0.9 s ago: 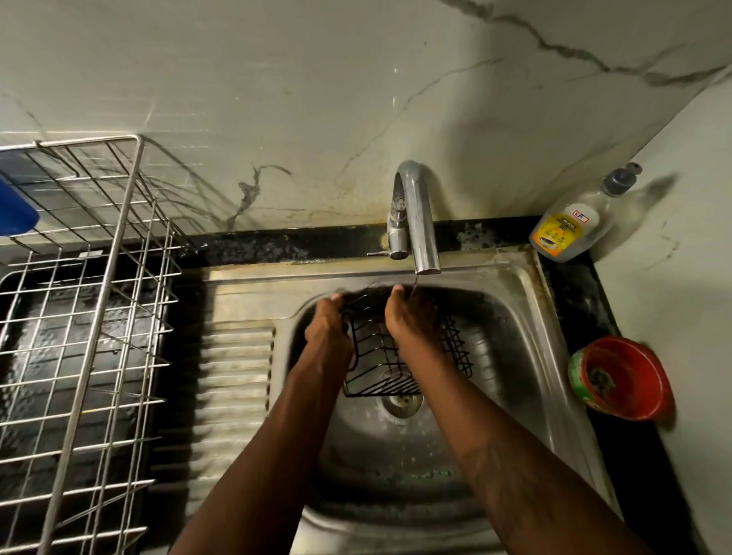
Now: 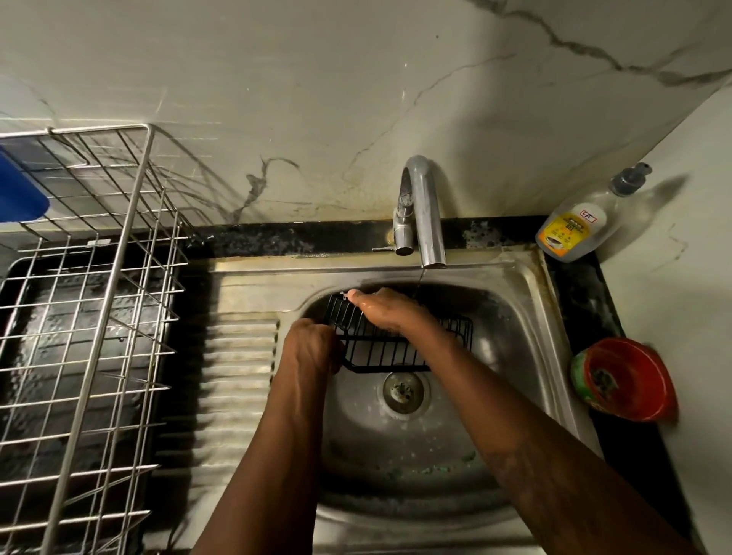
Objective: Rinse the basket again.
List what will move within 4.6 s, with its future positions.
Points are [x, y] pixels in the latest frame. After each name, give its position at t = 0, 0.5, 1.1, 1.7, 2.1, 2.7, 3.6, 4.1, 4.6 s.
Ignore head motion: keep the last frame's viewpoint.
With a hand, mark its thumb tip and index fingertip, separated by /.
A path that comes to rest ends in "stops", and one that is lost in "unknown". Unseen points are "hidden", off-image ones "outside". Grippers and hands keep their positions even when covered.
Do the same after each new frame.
black wire basket: [398, 338] [394, 344] [388, 346] [382, 339] [391, 341] [389, 338] [418, 340] [422, 343] [422, 346]
right hand: [354, 293]/[378, 298] [354, 287]/[381, 295] [374, 286]/[401, 288] [384, 285]/[406, 292] [374, 284]/[401, 283] [408, 271]/[393, 297] [435, 266]/[433, 280] [371, 247]/[377, 253] [424, 237]/[420, 236]

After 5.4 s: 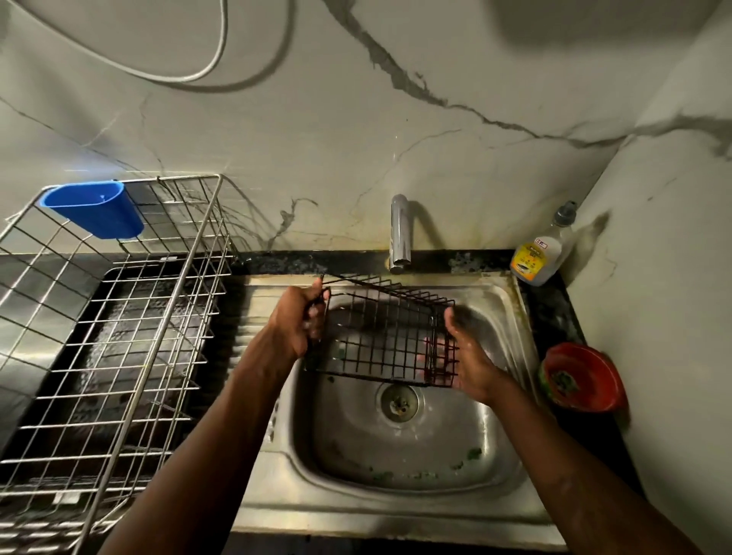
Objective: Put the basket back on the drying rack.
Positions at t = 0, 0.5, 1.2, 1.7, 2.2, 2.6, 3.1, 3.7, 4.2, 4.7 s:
black wire basket: [383, 334] [391, 333] [407, 344] [406, 401] [413, 341] [411, 392] [414, 354] [343, 370] [202, 311] [31, 333]
left hand: [318, 285]/[327, 301] [292, 290]/[326, 296] [359, 324]/[357, 326] [370, 370]/[361, 386] [366, 362]/[359, 336] [378, 360]/[364, 374] [366, 369]/[358, 349] [290, 380]/[288, 377] [84, 363]/[110, 360] outside
right hand: [443, 315]/[426, 340] [464, 321]/[455, 322] [477, 329]/[466, 334] [455, 367]/[460, 397] [477, 347]/[495, 328] [480, 357]/[465, 395] [469, 344]/[469, 367] [409, 341]/[410, 363] [270, 230]/[291, 268] [41, 232]/[89, 237]

